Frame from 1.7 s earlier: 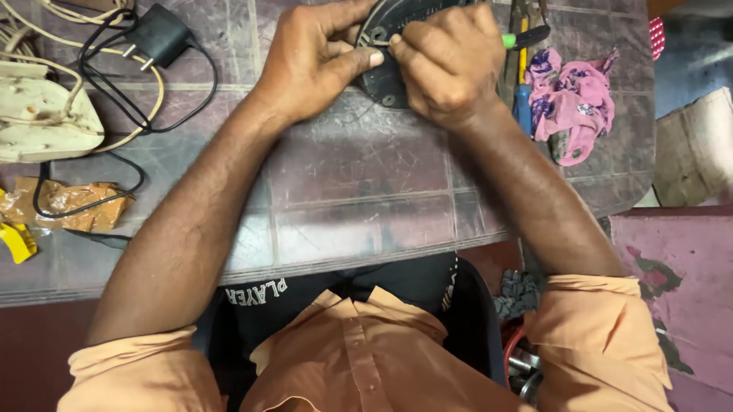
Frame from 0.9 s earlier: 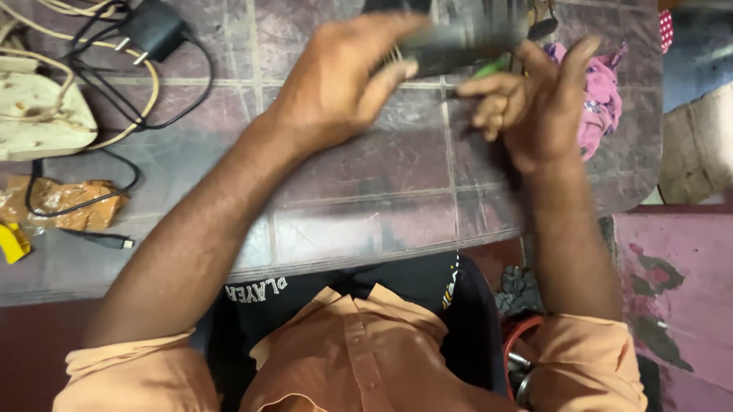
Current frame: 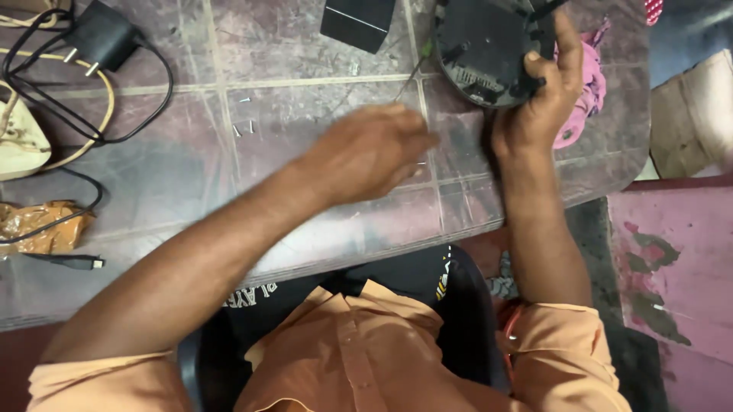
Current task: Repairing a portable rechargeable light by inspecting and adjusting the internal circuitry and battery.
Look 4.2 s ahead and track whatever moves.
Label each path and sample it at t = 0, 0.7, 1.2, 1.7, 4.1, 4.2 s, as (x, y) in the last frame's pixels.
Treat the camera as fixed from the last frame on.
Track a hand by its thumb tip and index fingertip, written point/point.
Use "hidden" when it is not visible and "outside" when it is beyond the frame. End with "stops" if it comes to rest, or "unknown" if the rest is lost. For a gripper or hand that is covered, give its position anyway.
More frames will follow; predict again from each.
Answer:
round black plastic base cover: (493, 46) (387, 131) (368, 122) (354, 135) outside outside
small silver screw: (420, 164) (373, 129) (338, 103) (323, 114) hidden hidden
left hand: (425, 171)/(436, 142) (394, 104)/(392, 94) (254, 101)/(254, 72) (233, 112)/(235, 101) (142, 37)/(129, 4) (125, 39)/(115, 6)
right hand: (532, 63)/(555, 10) (431, 111)/(425, 63) (416, 112)/(408, 64) (396, 140)/(394, 76) (409, 123)/(403, 84) (409, 123)/(402, 85)

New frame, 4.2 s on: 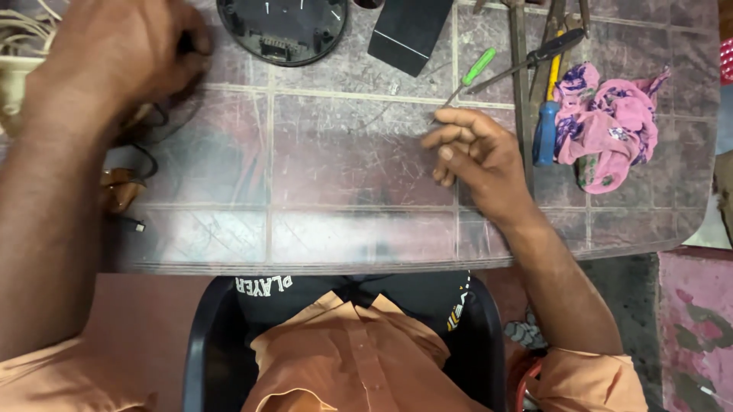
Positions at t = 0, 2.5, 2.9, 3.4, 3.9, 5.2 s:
black rechargeable battery: (410, 32) (368, 173) (377, 188) (353, 174) (338, 170) (367, 186)
red lantern body: hidden hidden (395, 56) (384, 60) (375, 65) (375, 65)
right hand: (440, 150)/(436, 114) (379, 199)/(379, 181) (375, 219)/(406, 195) (331, 224)/(371, 152) (397, 144)/(393, 138) (344, 216)/(373, 152)

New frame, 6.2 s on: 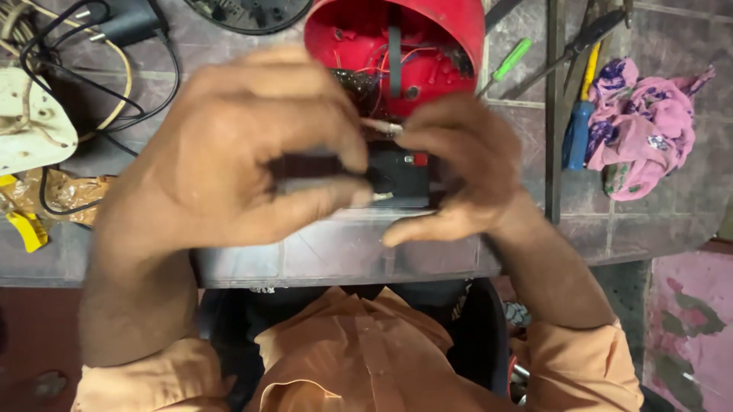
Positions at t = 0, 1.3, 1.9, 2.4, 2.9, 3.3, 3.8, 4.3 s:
black rechargeable battery: (387, 176) (371, 176) (367, 178) (368, 181) (371, 190) (376, 185) stops
left hand: (352, 201)/(348, 161) (370, 202)/(368, 147) (362, 207)/(396, 84) (366, 203)/(397, 102) (365, 206)/(401, 106) (369, 220)/(397, 106) (370, 213)/(396, 110) (383, 212)/(379, 130)
right hand: (374, 233)/(408, 134) (402, 200)/(405, 182) (403, 206)/(407, 188) (411, 210)/(413, 195) (408, 229)/(414, 207) (412, 217)/(421, 201) (420, 216)/(419, 203) (392, 217)/(407, 196)

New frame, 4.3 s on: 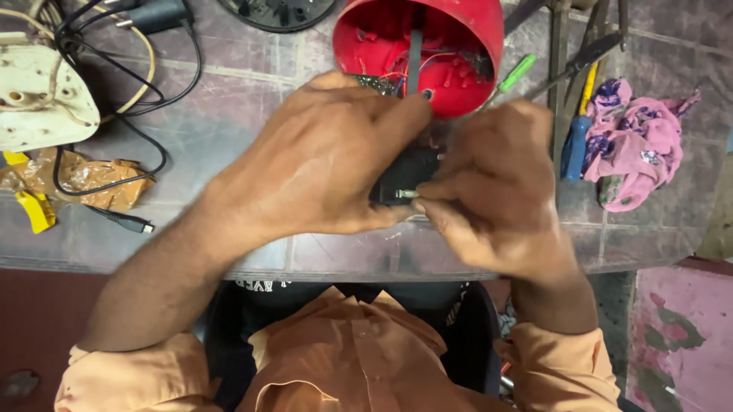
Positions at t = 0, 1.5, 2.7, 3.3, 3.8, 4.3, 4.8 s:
black rechargeable battery: (404, 177) (421, 178) (290, 164) (334, 217) (353, 158) (462, 159) (583, 104)
left hand: (403, 206)/(409, 126) (401, 237)/(415, 130) (239, 112)/(284, 110) (348, 205)/(381, 138) (363, 211)/(346, 132) (424, 277)/(415, 105) (420, 221)/(440, 140)
right hand: (414, 209)/(431, 189) (483, 151)/(492, 141) (465, 96)/(483, 127) (389, 142)/(375, 100) (371, 221)/(392, 101) (443, 212)/(492, 129) (643, 99)/(538, 108)

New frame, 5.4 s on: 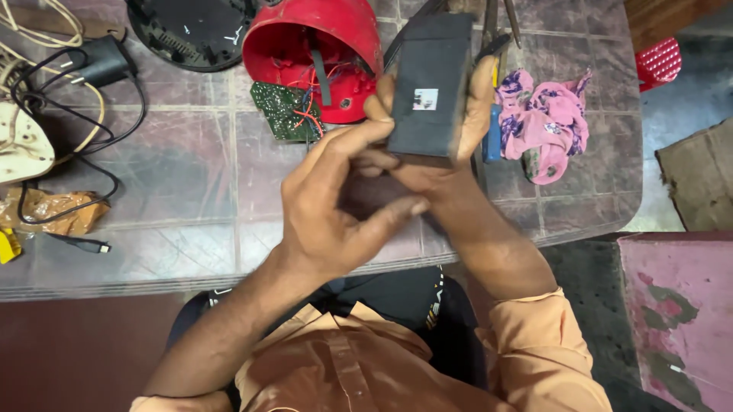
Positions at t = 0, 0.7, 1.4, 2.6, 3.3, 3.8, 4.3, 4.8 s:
black rechargeable battery: (431, 89) (324, 118) (302, 184) hidden (171, 88) stops
red lantern body: (313, 55) (313, 55) (313, 55) (313, 55) (370, 41) (381, 54) stops
green and orange circuit board: (286, 111) (286, 111) (286, 111) (286, 111) (338, 84) (358, 84) (352, 77) (355, 89)
left hand: (419, 198)/(385, 122) (266, 169)/(286, 157) (309, 203)/(270, 142) (248, 87)/(206, 29) (305, 63)/(280, 54) (346, 114)/(340, 86) (338, 96)/(326, 85) (326, 93)/(340, 86)
right hand: (497, 62)/(412, 84) (389, 133)/(356, 57) (320, 212)/(327, 134) (396, 79)/(425, 36) (421, 58)/(441, 23) (385, 136)/(373, 65) (404, 87)/(419, 47) (397, 99)/(399, 73)

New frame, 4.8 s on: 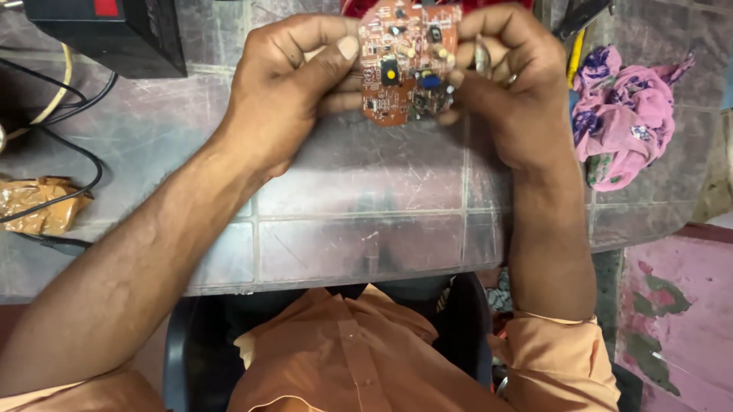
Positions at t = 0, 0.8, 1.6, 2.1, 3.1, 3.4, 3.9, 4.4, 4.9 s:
green and orange circuit board: (409, 63) (408, 59) (409, 60) (420, 54) (415, 37) (413, 43) (413, 48) (412, 53) (408, 56)
left hand: (350, 44)/(370, 34) (363, 64)/(368, 34) (363, 45)/(380, 25) outside/(362, 13) (360, 28)/(367, 17) (359, 30)/(364, 25) (361, 35)/(365, 29) (364, 39)/(361, 35) (360, 40)/(354, 38)
right hand: (447, 64)/(458, 26) (436, 99)/(440, 58) (464, 43)/(457, 16) (482, 36)/(476, 16) (483, 35)/(479, 6) (474, 50)/(472, 21) (467, 58)/(463, 31) (465, 60)/(462, 31) (453, 69)/(449, 43)

